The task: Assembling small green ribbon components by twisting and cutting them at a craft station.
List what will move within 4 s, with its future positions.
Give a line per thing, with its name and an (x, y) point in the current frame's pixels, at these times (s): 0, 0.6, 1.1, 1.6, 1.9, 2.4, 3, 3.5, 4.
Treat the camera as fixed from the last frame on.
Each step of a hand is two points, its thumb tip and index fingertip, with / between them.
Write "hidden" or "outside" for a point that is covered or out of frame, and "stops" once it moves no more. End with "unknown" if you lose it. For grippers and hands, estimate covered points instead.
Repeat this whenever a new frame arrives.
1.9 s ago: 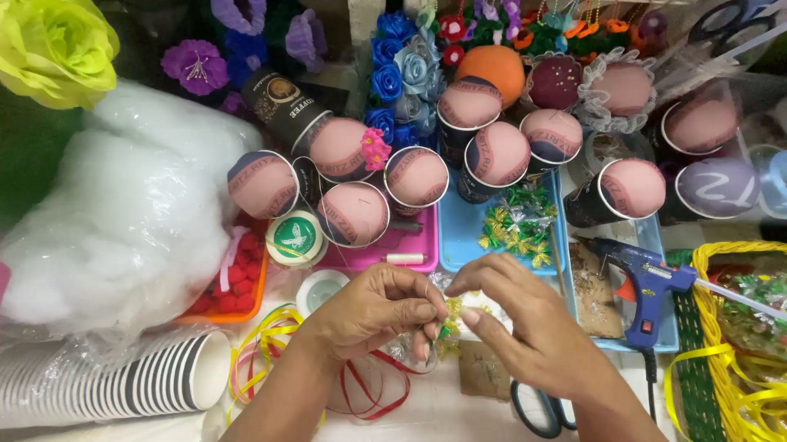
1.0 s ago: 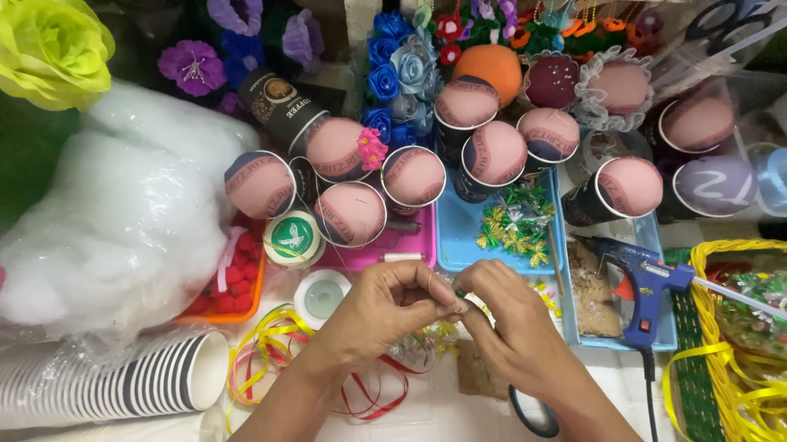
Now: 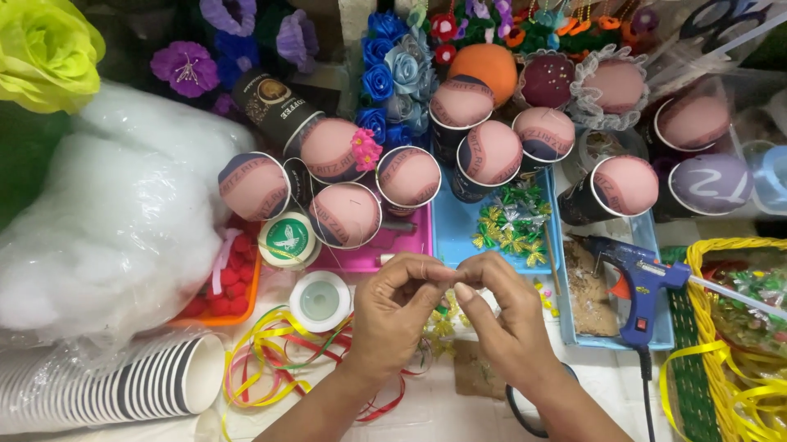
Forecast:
small green ribbon bow: (450, 286) (450, 285) (448, 300) (440, 308) (441, 310) (442, 310) (460, 304) (461, 291) (458, 308)
left hand: (445, 279)/(451, 275) (446, 283)/(453, 279) (447, 285)/(455, 280) (439, 282)/(446, 275) (441, 284)/(450, 278) (446, 281)/(447, 278) (456, 291)/(463, 279) (443, 279)/(463, 278) (433, 273)/(444, 273)
right hand: (460, 285)/(455, 290) (455, 291)/(447, 294) (453, 293)/(451, 299) (474, 280)/(464, 279) (469, 282)/(473, 295) (449, 294)/(454, 305) (506, 281)/(501, 283) (508, 271)/(505, 280) (483, 284)/(487, 293)

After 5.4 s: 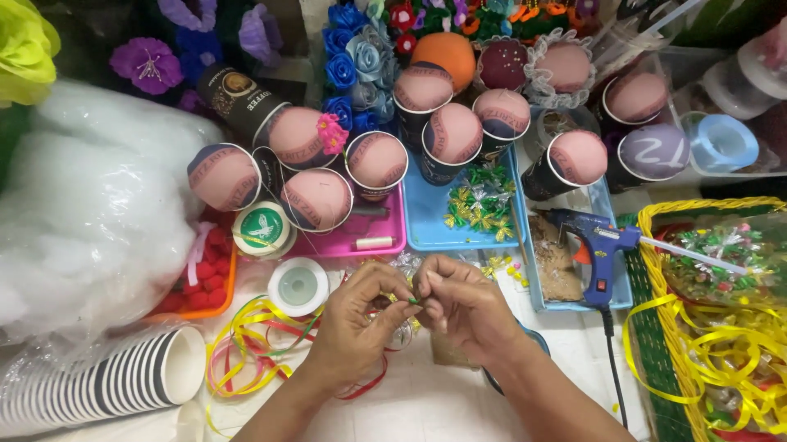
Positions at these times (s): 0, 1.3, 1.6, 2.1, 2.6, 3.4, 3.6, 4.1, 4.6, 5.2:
small green ribbon bow: (414, 301) (404, 234) (399, 230) (404, 235) (411, 244) (404, 238) (404, 238) (398, 232) (423, 247) (434, 260)
blue and black handled scissors: (523, 350) (518, 323) (531, 345) (486, 343) (449, 327) (435, 317) (435, 317) (466, 317) (493, 277) (463, 225)
left hand: (415, 303)/(410, 301) (405, 248)/(404, 238) (400, 244)/(400, 235) (402, 248)/(404, 239) (408, 255)/(408, 248) (402, 252)/(400, 239) (402, 250)/(399, 240) (395, 244)/(392, 235) (417, 257)/(409, 236) (426, 266)/(420, 247)
right hand: (426, 275)/(428, 293) (544, 367)/(542, 326) (569, 394)/(549, 363) (495, 408)/(479, 399) (470, 368)/(448, 385) (447, 356)/(435, 373) (444, 354)/(435, 373) (467, 355)/(465, 361) (509, 331)/(524, 318) (443, 267)/(444, 269)

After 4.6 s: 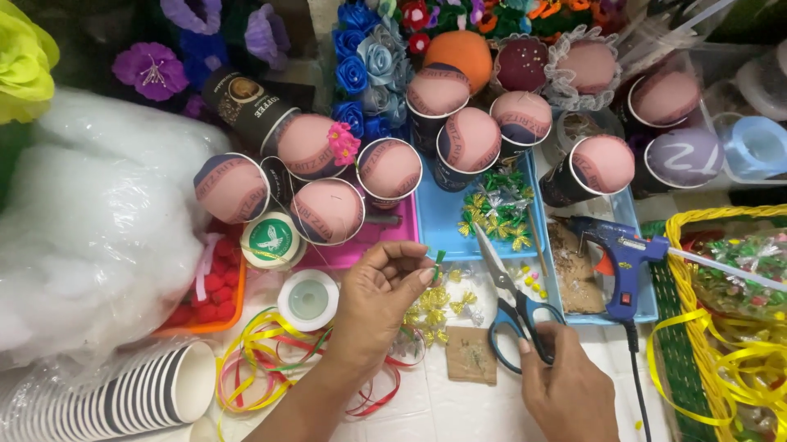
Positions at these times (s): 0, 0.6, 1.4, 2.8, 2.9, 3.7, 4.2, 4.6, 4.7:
small green ribbon bow: (438, 263) (451, 279) (458, 281) (451, 277) (450, 282) (455, 290) stops
blue and black handled scissors: (512, 295) (494, 279) stops
left hand: (432, 273)/(423, 250) (443, 285)/(436, 266) (443, 287)/(437, 260) (434, 287)/(436, 277) (430, 286)/(433, 276) (427, 293)/(432, 292) (435, 287)/(441, 272) (443, 289)/(445, 291) (442, 290)/(445, 292)
right hand: (526, 346)/(541, 332) (461, 288)/(462, 289) (468, 279)/(476, 294) (457, 286)/(473, 300) (458, 290)/(473, 302) (465, 294)/(464, 307) (465, 290)/(464, 304) (460, 290)/(472, 308) (459, 289)/(475, 308)

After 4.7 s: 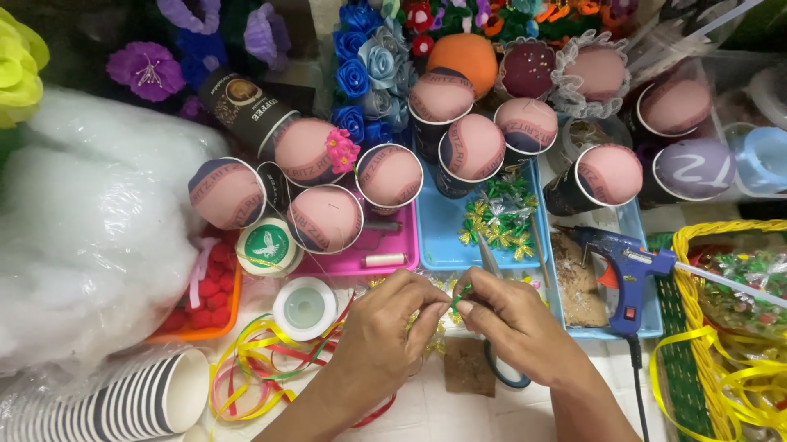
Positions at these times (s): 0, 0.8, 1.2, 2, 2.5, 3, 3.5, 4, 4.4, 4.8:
small green ribbon bow: (459, 298) (466, 329) (461, 307) (459, 311) (459, 314) (453, 305) (457, 311) (455, 307) (456, 308) (449, 300)
left hand: (442, 302)/(445, 304) (446, 322)/(448, 328) (462, 313)/(454, 308) (454, 309)/(452, 312) (457, 313)/(452, 316) (448, 295)/(442, 294) (452, 306)/(457, 282) (448, 305)/(453, 298) (443, 304)/(451, 297) (433, 297)/(440, 294)
right hand: (460, 300)/(475, 320) (476, 331)/(482, 337) (468, 316)/(489, 321) (473, 306)/(478, 318) (472, 304)/(475, 318) (469, 303)/(477, 319) (472, 299)/(458, 307) (466, 298)/(467, 307) (469, 299)/(471, 309) (470, 293)/(471, 308)

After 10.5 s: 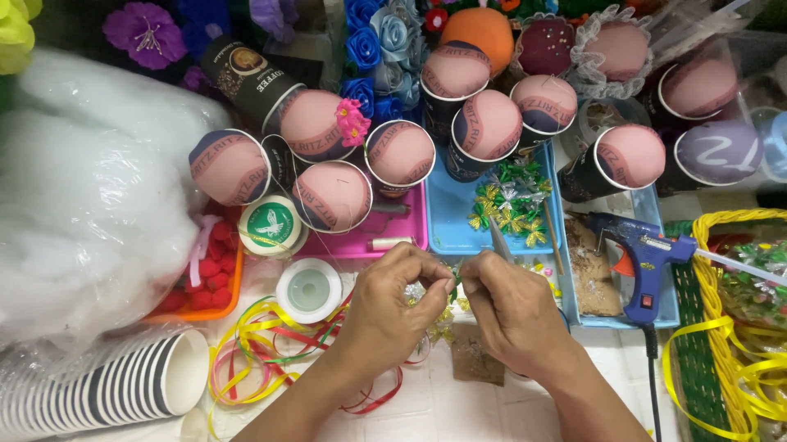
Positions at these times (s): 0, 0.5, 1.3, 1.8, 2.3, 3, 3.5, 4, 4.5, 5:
left hand: (446, 282)/(450, 282) (441, 280)/(444, 284) (461, 288)/(453, 283) (446, 270)/(444, 272) (452, 273)/(448, 276) (451, 270)/(448, 276) (450, 281)/(450, 276) (455, 281)/(456, 273) (456, 286)/(458, 285) (451, 290)/(452, 283)

